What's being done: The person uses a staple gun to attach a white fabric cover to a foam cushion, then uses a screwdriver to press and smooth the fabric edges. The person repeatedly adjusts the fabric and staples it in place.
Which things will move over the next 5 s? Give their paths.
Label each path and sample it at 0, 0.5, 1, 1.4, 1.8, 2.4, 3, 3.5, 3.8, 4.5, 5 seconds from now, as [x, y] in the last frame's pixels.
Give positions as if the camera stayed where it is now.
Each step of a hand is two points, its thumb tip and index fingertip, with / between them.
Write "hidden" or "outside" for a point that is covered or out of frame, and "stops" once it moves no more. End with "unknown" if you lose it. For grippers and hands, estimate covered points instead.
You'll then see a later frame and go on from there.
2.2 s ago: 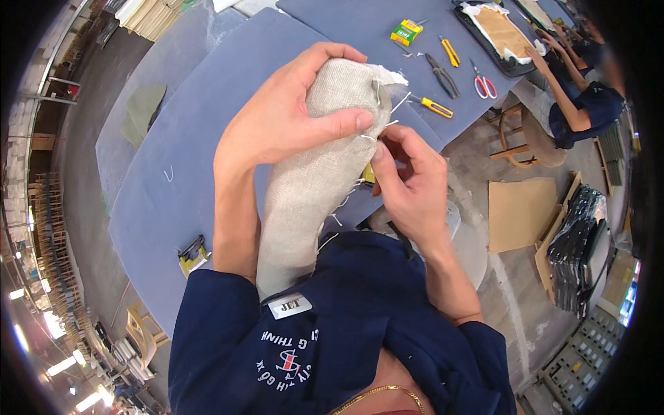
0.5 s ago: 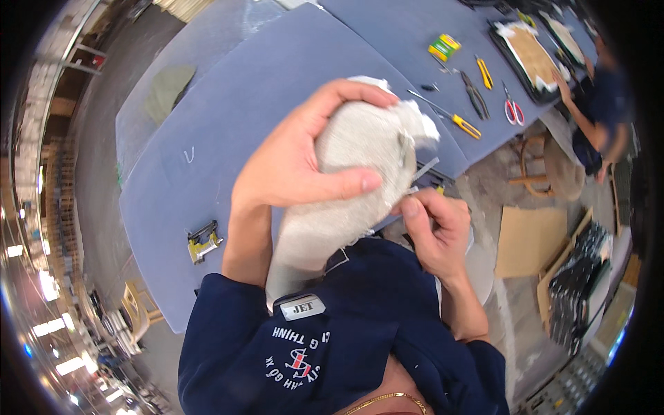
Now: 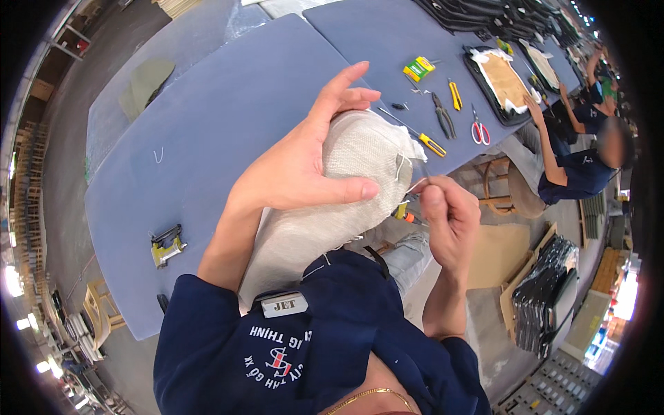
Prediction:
cushion with white fabric cover: [332, 202] [322, 205] [322, 216] [322, 217] [321, 220] [322, 219] [328, 223] [323, 221] [275, 210] [296, 205] [380, 146]
thin dark metal rod tool: [417, 187] [386, 224] [392, 219] [378, 231] [386, 231] [385, 217] [384, 210] [383, 204] [382, 200] hidden hidden
left hand: [372, 193]/[358, 66] [357, 194]/[376, 121] [361, 200]/[379, 133] [357, 198]/[374, 130] [361, 198]/[376, 130] [360, 200]/[374, 130] [362, 201]/[381, 133] [363, 199]/[378, 132] [293, 185]/[308, 119] [282, 267]/[299, 267] [318, 206]/[298, 151]
right hand: [422, 191]/[414, 189] [388, 238]/[382, 242] [390, 238]/[383, 238] [382, 243]/[376, 244] [386, 241]/[381, 244] [379, 228]/[374, 229] [372, 213]/[373, 214] [375, 206]/[373, 199] [385, 212]/[379, 211] [371, 126]/[347, 126] [482, 95]/[468, 90]

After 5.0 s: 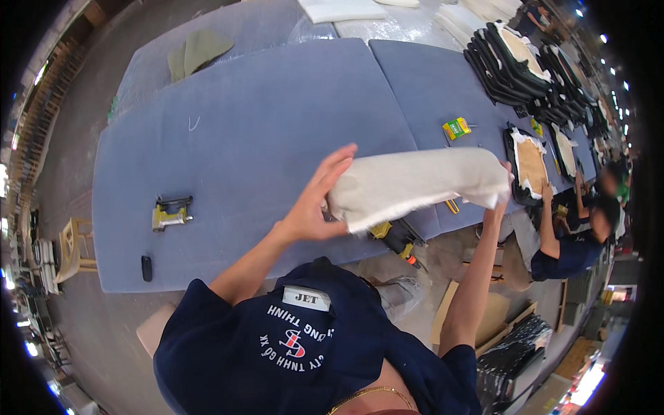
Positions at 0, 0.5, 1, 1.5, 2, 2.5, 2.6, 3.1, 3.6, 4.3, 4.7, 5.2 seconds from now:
cushion with white fabric cover: [415, 187] [412, 199] [411, 208] [416, 159] [424, 149] [427, 151] [426, 154] [407, 199] [406, 197] [404, 197] [413, 200] [457, 214]
thin dark metal rod tool: hidden hidden hidden hidden [391, 180] [390, 182] [394, 187] hidden hidden hidden hidden [481, 262]
left hand: [357, 221]/[359, 168] [351, 212]/[354, 155] [350, 211]/[358, 167] [360, 158]/[356, 127] [359, 130]/[364, 131] [376, 164]/[375, 159] [378, 178]/[377, 173] [379, 243]/[378, 176] [368, 225]/[376, 184] [369, 250]/[366, 179] [379, 262]/[381, 190] [438, 283]/[469, 213]
right hand: [507, 167]/[495, 160] [510, 179]/[501, 169] [491, 189]/[499, 176] [507, 168]/[512, 162] [405, 208]/[404, 191] [399, 203]/[400, 190] [397, 204]/[398, 191] [396, 252]/[401, 252] [391, 256]/[398, 261] [387, 265]/[391, 267] [397, 273]/[401, 270] [462, 275]/[464, 275]

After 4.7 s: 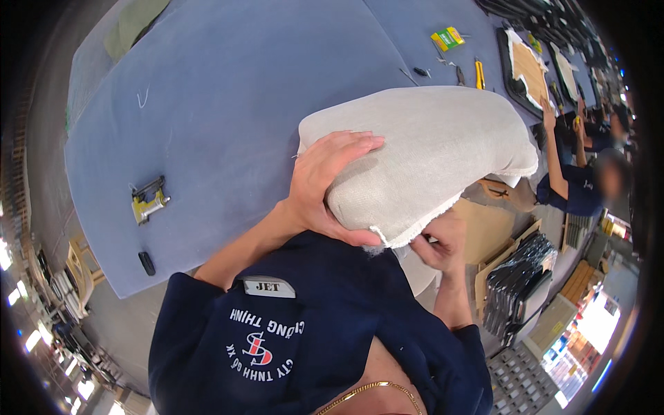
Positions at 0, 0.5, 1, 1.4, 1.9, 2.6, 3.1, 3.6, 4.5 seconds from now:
cushion with white fabric cover: [420, 154] [480, 169] [475, 178] [467, 166] [464, 171] [463, 168] [468, 160] [455, 77] [408, 49]
thin dark metal rod tool: hidden [504, 220] [502, 208] [443, 250] [451, 240] hidden hidden [436, 167] hidden
left hand: [381, 237]/[373, 146] [455, 250]/[499, 175] [439, 239]/[468, 185] [420, 225]/[433, 145] [418, 228]/[436, 150] [422, 230]/[445, 160] [430, 226]/[446, 154] [418, 102]/[376, 14] [284, 3]/outside
right hand: [405, 234]/[409, 230] [483, 237]/[484, 234] [481, 229]/[477, 230] [452, 260]/[448, 255] [453, 248]/[448, 242] [443, 240]/[442, 230] [444, 242]/[444, 234] [439, 188]/[428, 188] [436, 122]/[445, 116]

